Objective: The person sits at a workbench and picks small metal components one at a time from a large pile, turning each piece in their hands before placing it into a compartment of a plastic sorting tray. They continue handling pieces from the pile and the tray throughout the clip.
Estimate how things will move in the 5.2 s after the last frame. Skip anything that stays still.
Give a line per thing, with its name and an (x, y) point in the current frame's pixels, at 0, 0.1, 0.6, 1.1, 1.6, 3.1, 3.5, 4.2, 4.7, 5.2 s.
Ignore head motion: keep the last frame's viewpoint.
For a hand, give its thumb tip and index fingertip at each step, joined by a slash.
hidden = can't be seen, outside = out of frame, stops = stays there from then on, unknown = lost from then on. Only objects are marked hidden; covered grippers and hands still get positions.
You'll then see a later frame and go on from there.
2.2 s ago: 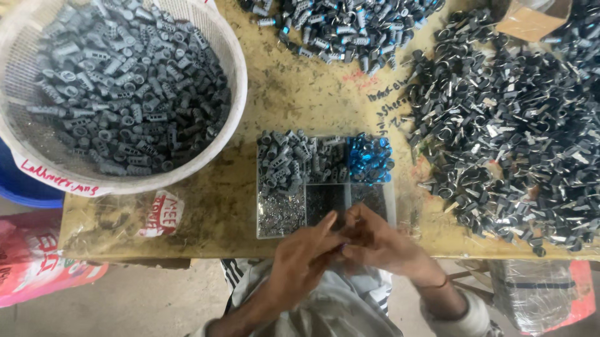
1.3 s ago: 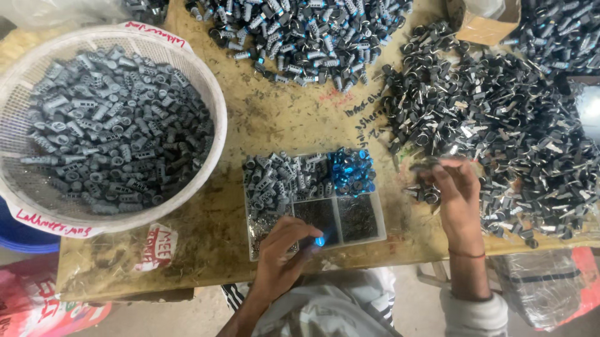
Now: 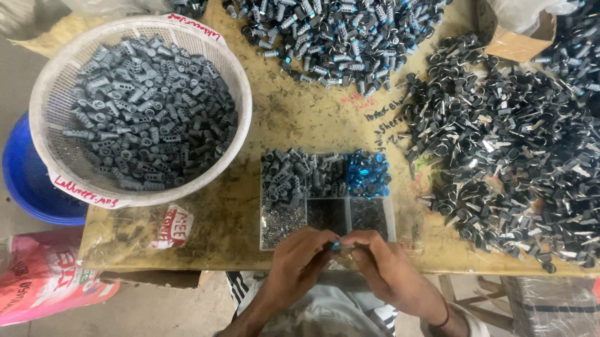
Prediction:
grey lock cylinder with blue cap: (335, 246) (331, 246) (376, 218) (409, 197) stops
black-headed keys on a ring: (349, 248) (346, 247) (393, 230) (428, 217) (425, 208) stops
left hand: (330, 252)/(333, 239) (328, 254)/(328, 238) (340, 276)/(347, 265) (294, 238)/(293, 232) (294, 233)/(288, 227) (317, 231)/(318, 224) (321, 234)/(322, 226) (330, 232)/(333, 223) (331, 238)/(339, 224) (331, 247)/(336, 245)
right hand: (360, 252)/(352, 236) (354, 257)/(346, 235) (360, 272)/(341, 236) (421, 208)/(420, 190) (343, 231)/(336, 212) (344, 230)/(331, 215) (337, 228)/(334, 219) (347, 230)/(341, 226) (344, 232)/(340, 227) (343, 242)/(349, 227)

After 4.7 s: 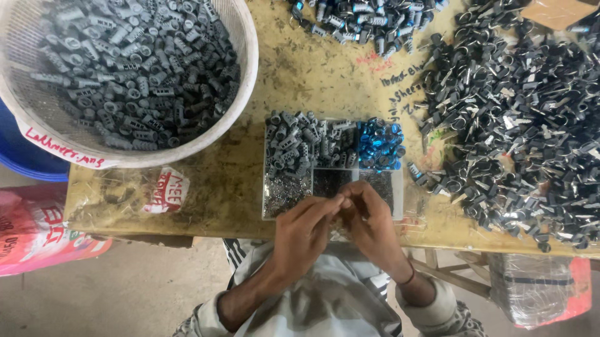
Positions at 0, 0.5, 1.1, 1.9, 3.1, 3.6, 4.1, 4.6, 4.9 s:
left hand: (332, 210)/(341, 196) (332, 219)/(337, 217) (327, 215)/(326, 213) (331, 218)/(333, 216) (329, 231)/(333, 228) (332, 218)/(332, 218) (328, 219)/(328, 219) (331, 215)/(330, 213) (337, 230)/(338, 217)
right hand: (345, 204)/(342, 198) (343, 214)/(351, 199) (382, 197)/(382, 192) (387, 200)/(385, 190) (339, 236)/(338, 219) (359, 165)/(365, 157) (347, 220)/(340, 204) (354, 224)/(341, 208) (337, 250)/(337, 214)

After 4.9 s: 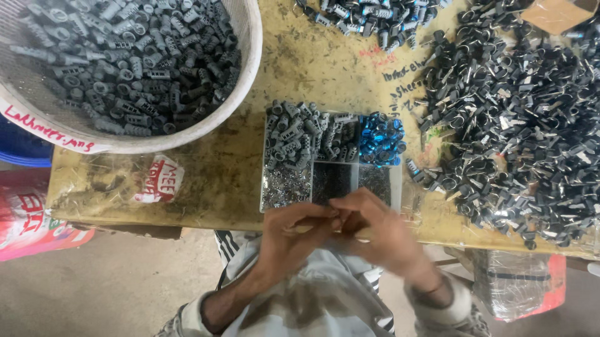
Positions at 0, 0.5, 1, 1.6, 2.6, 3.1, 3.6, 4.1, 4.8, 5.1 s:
grey lock cylinder with blue cap: (413, 168) (413, 168) (413, 168) (413, 168) (413, 168) (424, 180) hidden hidden hidden hidden
black-headed keys on a ring: (429, 180) (429, 180) (429, 180) (429, 180) (431, 189) (431, 192) (367, 223) (346, 220) hidden hidden
grey slotted lock cylinder: (337, 217) (333, 204) (341, 207) (343, 216) (332, 218) (331, 218) (337, 226) (334, 227) hidden hidden
shiny blue cap: hidden (370, 124) (361, 198) (350, 209) (337, 216) (337, 217) (342, 225) (337, 229) hidden hidden
left hand: (332, 224)/(334, 211) (333, 210)/(332, 201) (331, 224)/(338, 209) (330, 239)/(338, 224) (333, 221)/(336, 207) (334, 221)/(336, 208) (334, 229)/(340, 215) (332, 238)/(333, 225) (324, 215)/(323, 217) (327, 220)/(324, 218)
right hand: (333, 244)/(333, 208) (363, 121)/(373, 112) (364, 215)/(357, 193) (357, 217)/(351, 207) (422, 198)/(432, 187) (423, 200)/(432, 193) (352, 226)/(380, 219) (330, 260)/(345, 218) (413, 7)/(403, 4) outside

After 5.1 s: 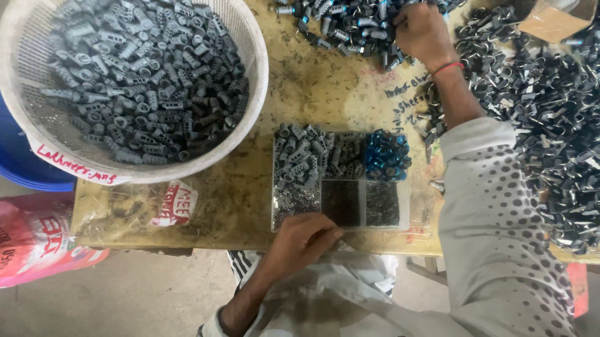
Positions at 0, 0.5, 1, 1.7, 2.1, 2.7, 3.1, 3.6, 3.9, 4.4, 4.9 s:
left hand: (337, 234)/(334, 232) (315, 224)/(313, 216) (297, 215)/(293, 212) (317, 216)/(319, 207) (331, 221)/(331, 213) (337, 225)/(341, 213) (333, 233)/(340, 224) (332, 243)/(338, 234) (333, 244)/(340, 234) (334, 250)/(337, 238) (332, 238)/(335, 232)
right hand: (402, 16)/(392, 16) (368, 222)/(370, 214) (348, 213)/(344, 198) (346, 211)/(345, 202) (353, 211)/(354, 205) (352, 228)/(347, 230) (349, 238)/(341, 241) (345, 245)/(338, 246) (346, 247)/(341, 245) (346, 246)/(348, 223) (379, 215)/(383, 205)

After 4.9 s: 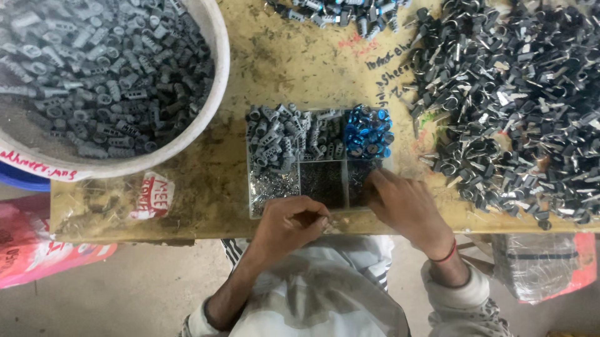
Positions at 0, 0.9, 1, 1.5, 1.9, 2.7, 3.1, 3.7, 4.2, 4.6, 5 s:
grey slotted lock cylinder: hidden hidden hidden hidden hidden (344, 136) (338, 208) (334, 212) (331, 218) (333, 218) (335, 228)
left hand: (323, 221)/(326, 214) (325, 215)/(331, 212) (326, 215)/(331, 211) (326, 219)/(330, 215) (326, 231)/(331, 223) (319, 207)/(326, 207) (321, 218)/(325, 215) (323, 214)/(324, 216) (323, 222)/(320, 225) (325, 218)/(324, 218) (325, 228)/(322, 233)
right hand: (371, 194)/(375, 185) (342, 220)/(344, 213) (342, 221)/(344, 214) (341, 221)/(338, 212) (338, 231)/(332, 220) (348, 143)/(345, 136) (346, 212)/(334, 196) (352, 215)/(333, 202) (349, 225)/(333, 213) (355, 225)/(334, 211) (354, 230)/(337, 220)

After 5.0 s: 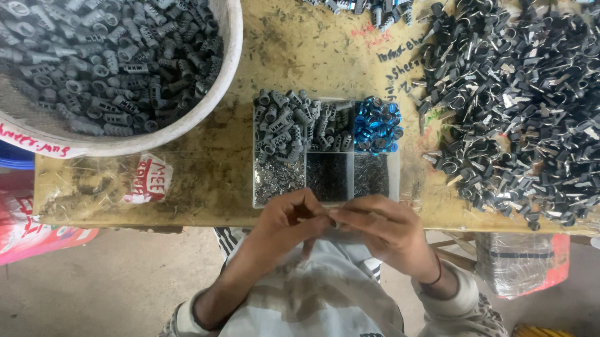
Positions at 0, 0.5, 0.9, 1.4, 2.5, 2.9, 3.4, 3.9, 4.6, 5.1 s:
grey slotted lock cylinder: (335, 221) (331, 221) (335, 218) (339, 207) (343, 202) (341, 207) (339, 207) (341, 210) (328, 214) (338, 214)
shiny blue cap: hidden hidden hidden hidden hidden (382, 143) (390, 166) (369, 183) (335, 211) (345, 212)
black-headed keys on a ring: hidden hidden hidden hidden hidden hidden hidden hidden (427, 156) (455, 182)
left hand: (325, 221)/(321, 225) (320, 219)/(316, 219) (326, 217)/(323, 218) (331, 211)/(330, 211) (342, 221)/(343, 202) (336, 219)/(341, 209) (332, 214)/(333, 215) (336, 225)/(340, 215) (332, 214)/(336, 200) (335, 217)/(344, 203)
right hand: (353, 224)/(338, 213) (344, 221)/(336, 210) (353, 218)/(342, 209) (347, 208)/(344, 195) (339, 217)/(346, 197) (376, 146)/(383, 135) (394, 164)/(385, 154) (354, 213)/(341, 203) (430, 159)/(429, 152) (455, 179)/(447, 185)

